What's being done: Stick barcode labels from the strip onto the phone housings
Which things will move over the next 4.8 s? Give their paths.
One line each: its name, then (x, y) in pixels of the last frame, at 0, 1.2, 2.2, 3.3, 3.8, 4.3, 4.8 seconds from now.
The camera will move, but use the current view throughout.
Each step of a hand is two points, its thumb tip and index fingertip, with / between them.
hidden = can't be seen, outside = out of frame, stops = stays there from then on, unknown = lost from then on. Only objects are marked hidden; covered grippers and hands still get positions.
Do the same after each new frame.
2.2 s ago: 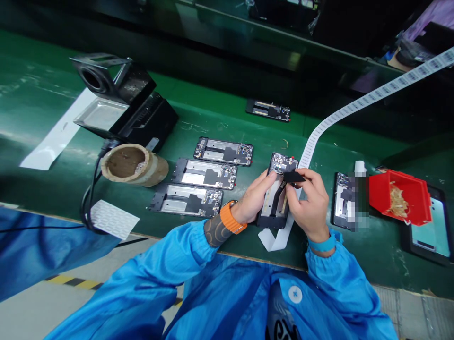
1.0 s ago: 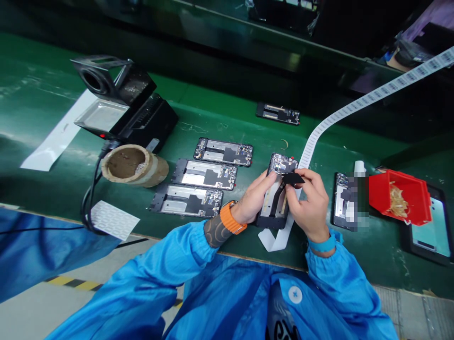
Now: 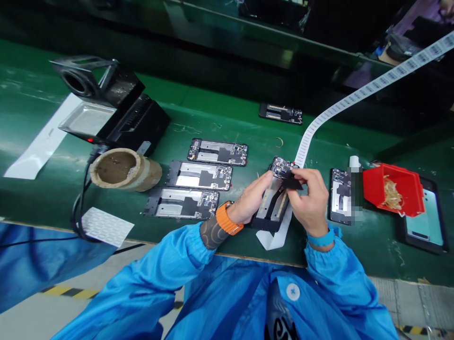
left hand: (275, 171)/(282, 172) (272, 165)/(280, 172) (277, 166)/(292, 174) (265, 165)/(286, 176) (270, 167)/(285, 177) (276, 169)/(284, 184) (275, 168)/(286, 180)
right hand: (291, 181)/(292, 174) (282, 185)/(277, 186) (283, 190)/(281, 191) (277, 193)/(274, 197) (273, 192)/(265, 192) (272, 194)/(267, 197) (272, 195)/(266, 197)

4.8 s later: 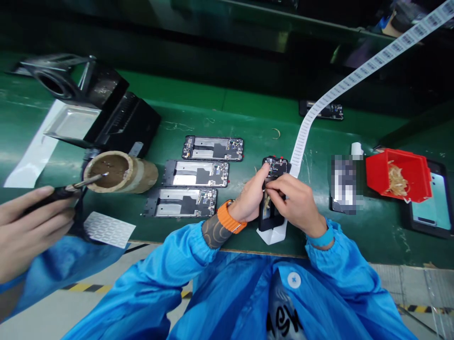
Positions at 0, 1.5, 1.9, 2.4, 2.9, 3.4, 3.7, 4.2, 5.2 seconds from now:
black phone housing with exposed circuit board: (273, 194) (271, 192) (267, 188) (266, 188) (267, 188) (271, 190) (268, 190) (273, 191) (236, 177)
tan adhesive backing strip: (267, 200) (267, 202) (271, 201) (380, 187) (353, 180) hidden hidden hidden hidden
left hand: (271, 161)/(283, 173) (265, 158)/(280, 167) (257, 156)/(277, 160) (255, 158)/(278, 165) (256, 159)/(280, 165) (257, 156)/(283, 164) (255, 152)/(284, 164) (260, 157)/(285, 160) (237, 154)/(258, 159)
right hand: (270, 189)/(263, 191) (269, 191)/(269, 200) (274, 192)/(275, 200) (373, 177)/(371, 180) (359, 175)/(357, 177) (432, 168)/(428, 182) (440, 169)/outside (275, 188)/(283, 154) (275, 201)/(267, 181)

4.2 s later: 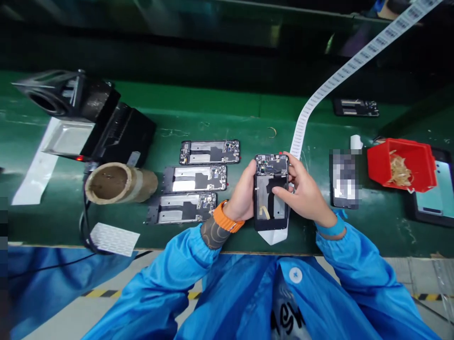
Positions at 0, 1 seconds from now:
black phone housing with exposed circuit board: (272, 192) (234, 181)
left hand: (256, 159)/(282, 160) (234, 158)/(254, 161)
right hand: (274, 189)/(280, 154) (273, 203)/(264, 183)

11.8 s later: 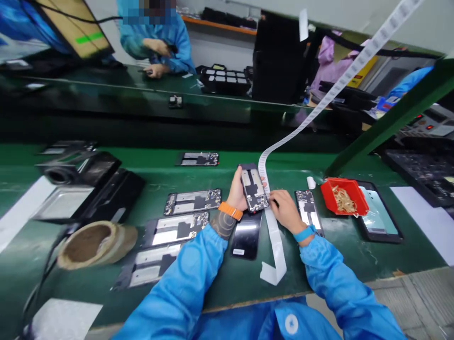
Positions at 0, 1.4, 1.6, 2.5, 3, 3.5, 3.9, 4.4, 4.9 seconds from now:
black phone housing with exposed circuit board: (254, 187) (239, 206) (239, 205) (266, 225) (252, 214) (249, 207) (246, 203) (245, 202) (229, 214)
small white barcode label: hidden (267, 204) (265, 202) (275, 188) (283, 189) (252, 228) (246, 234) (255, 223) (256, 200)
left hand: (242, 168)/(261, 171) (223, 189)/(239, 183) (223, 190)/(239, 182) (255, 214)/(271, 220) (251, 213)/(255, 198) (238, 197)/(253, 189) (234, 198)/(252, 189) (230, 197)/(248, 189) (234, 200)/(249, 189)
right hand: (276, 201)/(272, 203) (269, 202)/(271, 200) (264, 207)/(266, 202) (282, 200)/(278, 199) (285, 194)/(289, 191) (256, 224)/(257, 223) (250, 232)/(252, 229) (259, 220)/(262, 218) (244, 238)/(250, 209)

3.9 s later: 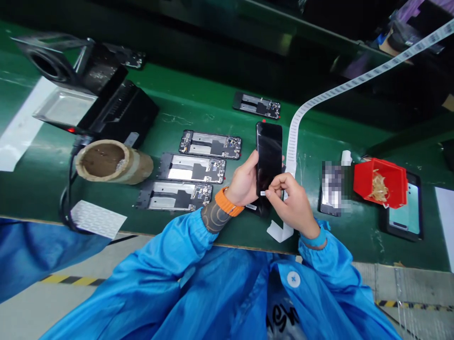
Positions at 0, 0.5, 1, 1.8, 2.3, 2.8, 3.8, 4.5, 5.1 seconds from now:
black phone housing with exposed circuit board: (269, 161) (268, 159) (248, 168) (252, 172) (258, 171) (241, 164) (254, 163) (270, 182) (270, 186)
small white barcode label: (264, 193) (276, 184) (286, 160) (290, 167) (293, 161) (293, 171) (274, 175) hidden hidden
left hand: (256, 151)/(279, 146) (253, 148)/(275, 144) (258, 153)/(276, 145) (241, 141)/(278, 150) (248, 145)/(272, 147) (249, 148)/(259, 149) (248, 144)/(252, 158) (270, 162)/(281, 156) (279, 165)/(280, 166)
right hand: (269, 191)/(272, 190) (282, 183)/(286, 181) (263, 196)/(276, 168) (283, 179)/(288, 166) (285, 177)/(286, 169) (293, 174)/(298, 173) (273, 176)/(276, 170) (275, 175)/(282, 169) (295, 170)/(296, 171)

